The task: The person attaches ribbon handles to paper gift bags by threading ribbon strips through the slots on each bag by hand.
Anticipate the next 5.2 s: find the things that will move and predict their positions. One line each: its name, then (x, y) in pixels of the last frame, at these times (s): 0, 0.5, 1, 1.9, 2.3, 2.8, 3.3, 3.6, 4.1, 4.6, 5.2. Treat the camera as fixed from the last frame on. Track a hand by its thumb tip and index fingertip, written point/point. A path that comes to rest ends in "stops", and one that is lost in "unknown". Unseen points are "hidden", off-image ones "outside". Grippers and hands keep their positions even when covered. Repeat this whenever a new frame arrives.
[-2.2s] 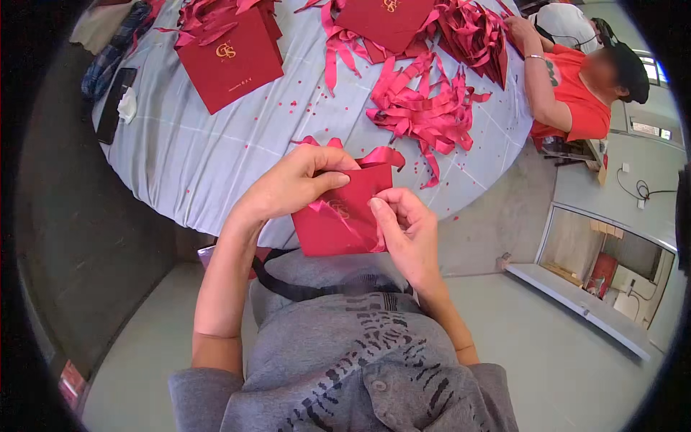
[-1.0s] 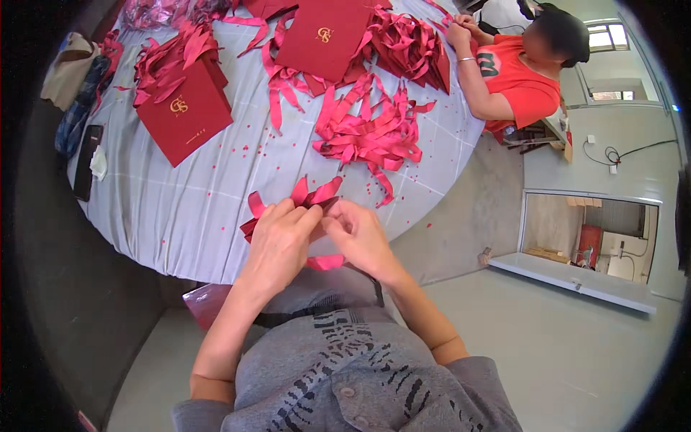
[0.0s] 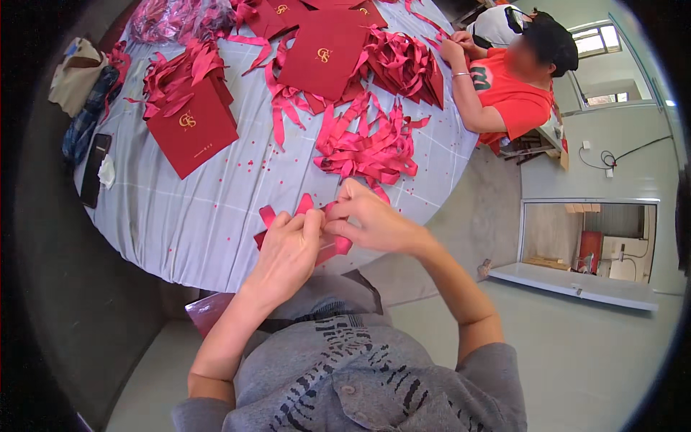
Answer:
red paper gift bag: (302, 235) (316, 248) (318, 245) (322, 250) (324, 249) (324, 253) (330, 253) (324, 255) (311, 252) (312, 253) (306, 253)
pink satin ribbon strip: (335, 247) (341, 258) (333, 242) (326, 212) (333, 213) (338, 223) (344, 215) (339, 214) (315, 238) (314, 236) (306, 234)
left hand: (321, 243)/(317, 227) (324, 253)/(326, 238) (321, 242)/(315, 225) (330, 254)/(318, 241) (333, 247)/(320, 247) (337, 248)/(323, 252) (343, 252)/(329, 253) (339, 249)/(325, 249) (270, 227)/(269, 236) (301, 210)/(306, 210) (276, 181)/(278, 180)
right hand: (332, 226)/(333, 222) (327, 237)/(327, 231) (326, 208)/(326, 208) (328, 217)/(318, 207) (325, 198)/(331, 197) (360, 202)/(363, 218) (337, 220)/(326, 217) (333, 212)/(327, 217) (333, 202)/(328, 206) (335, 205)/(331, 211) (325, 206)/(333, 213)

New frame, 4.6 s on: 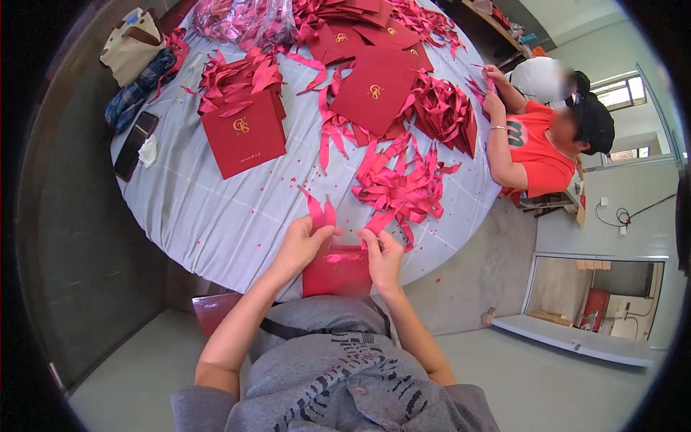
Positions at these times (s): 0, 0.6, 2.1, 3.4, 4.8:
pink satin ribbon strip: (341, 256) (335, 253) (332, 243) (324, 241) (331, 247)
left hand: (335, 231)/(338, 231) (316, 199)/(318, 198) (333, 283)/(349, 267) (336, 286)/(353, 266) (319, 247)/(299, 229)
right hand: (365, 231)/(361, 236) (357, 230)/(363, 238) (345, 243)/(347, 238) (313, 227)/(321, 224) (344, 243)/(351, 238)

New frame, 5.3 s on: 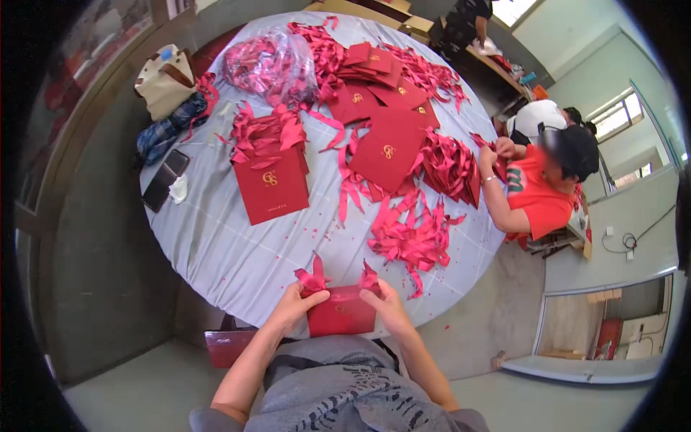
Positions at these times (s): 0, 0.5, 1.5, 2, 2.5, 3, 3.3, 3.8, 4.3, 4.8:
red paper gift bag: (340, 310) (283, 193) stops
pink satin ribbon strip: (341, 294) (278, 170) stops
red paper gift bag: (389, 150) (389, 150) (387, 171) (369, 285) (382, 295) (373, 294) (378, 296) (323, 286) (332, 294) (331, 296)
pink satin ribbon strip: hidden hidden hidden hidden hidden hidden hidden (384, 263) (392, 280) (396, 284)
left hand: (327, 293)/(328, 279) (243, 184)/(236, 176) (283, 273)/(284, 258) (334, 269)/(347, 251) (335, 297)/(351, 289) (332, 302)/(337, 297) (334, 303)/(338, 299) (282, 286)/(280, 279) (292, 289)/(290, 282) (297, 290)/(295, 281)
right hand: (361, 289)/(359, 281) (317, 186)/(327, 169) (387, 198)/(387, 205) (373, 313)/(379, 311) (375, 309)/(376, 288) (373, 302)/(379, 298) (381, 231)/(378, 239) (386, 278)/(384, 280) (407, 257)/(412, 256) (414, 256)/(414, 257)

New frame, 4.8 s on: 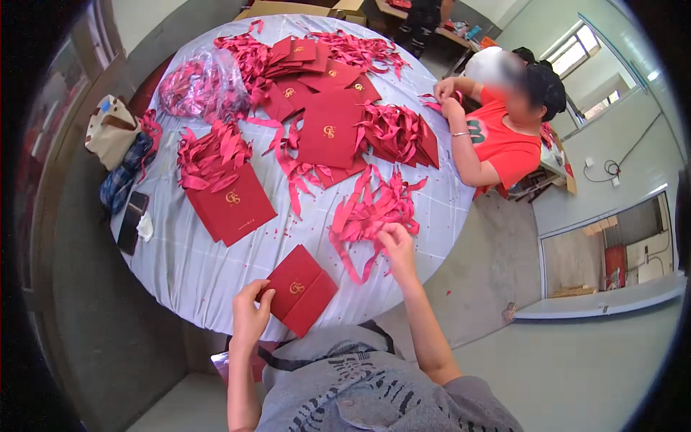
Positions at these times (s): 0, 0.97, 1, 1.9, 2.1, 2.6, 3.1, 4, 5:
red paper gift bag: (298, 289) (325, 304) (325, 304) (326, 289) (324, 282) (316, 272) (315, 271) (337, 271) (320, 268)
pink satin ribbon strip: (369, 264) (321, 292) (321, 292) (331, 293) (330, 293) (323, 325) (325, 326) (335, 287) (328, 297)
left hand: (271, 291)/(267, 283) (292, 291)/(303, 283) (293, 291)/(303, 282) (304, 298)/(303, 279) (304, 296)/(304, 278) (301, 295)/(304, 281) (304, 296)/(304, 280) (310, 294)/(308, 286) (306, 296)/(309, 283)
right hand: (380, 231)/(381, 232) (317, 291)/(318, 293) (317, 292)/(318, 292) (315, 294)/(323, 294) (314, 292)/(321, 295) (312, 289)/(316, 296) (311, 290)/(313, 297) (321, 286)/(326, 293) (319, 289)/(324, 292)

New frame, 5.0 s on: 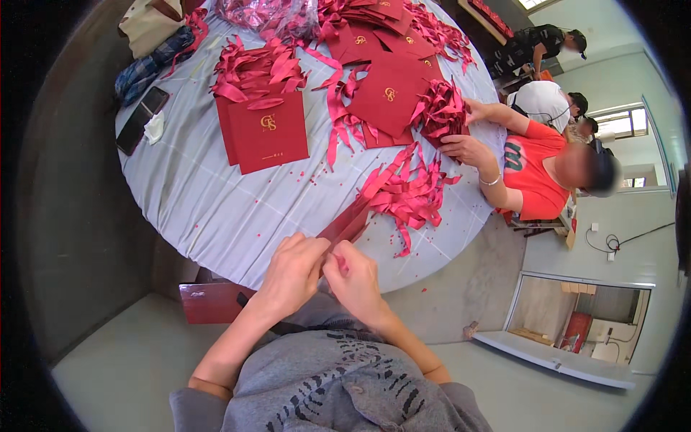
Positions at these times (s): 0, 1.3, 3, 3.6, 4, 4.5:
red paper gift bag: (342, 232) (308, 250) (321, 254) (311, 251) (313, 253) (320, 264)
pink satin ribbon strip: (340, 265) (333, 280) (321, 258) (322, 249) (341, 247) (344, 269)
left hand: (317, 258)/(326, 245) (315, 264)/(319, 252) (299, 240)/(295, 232) (278, 223)/(278, 214) (304, 226)/(304, 215) (320, 244)/(321, 236)
right hand: (331, 253)/(335, 257) (327, 246)/(324, 244) (344, 284)/(343, 278) (368, 272)/(368, 267) (373, 255)/(378, 247) (365, 255)/(360, 244)

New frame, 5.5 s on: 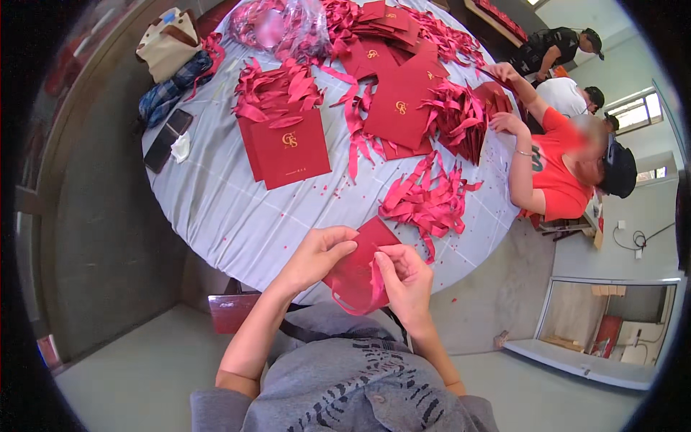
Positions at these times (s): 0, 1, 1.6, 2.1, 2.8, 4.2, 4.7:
red paper gift bag: (362, 265) (362, 253) (346, 251) (345, 258) (342, 253) (352, 266) (354, 264)
pink satin ribbon strip: (367, 300) (364, 297) (366, 292) (361, 295) (359, 288) (373, 232) (371, 222)
left hand: (354, 244)/(363, 245) (359, 253)/(360, 245) (357, 259)/(363, 246) (362, 268)/(361, 256) (361, 266)/(359, 259) (359, 271)/(357, 266) (342, 253)/(343, 242)
right hand: (379, 256)/(380, 251) (373, 255)/(378, 256) (371, 256)/(378, 245) (372, 261)/(372, 254) (366, 245)/(365, 241) (368, 256)/(359, 250) (364, 231)/(360, 235)

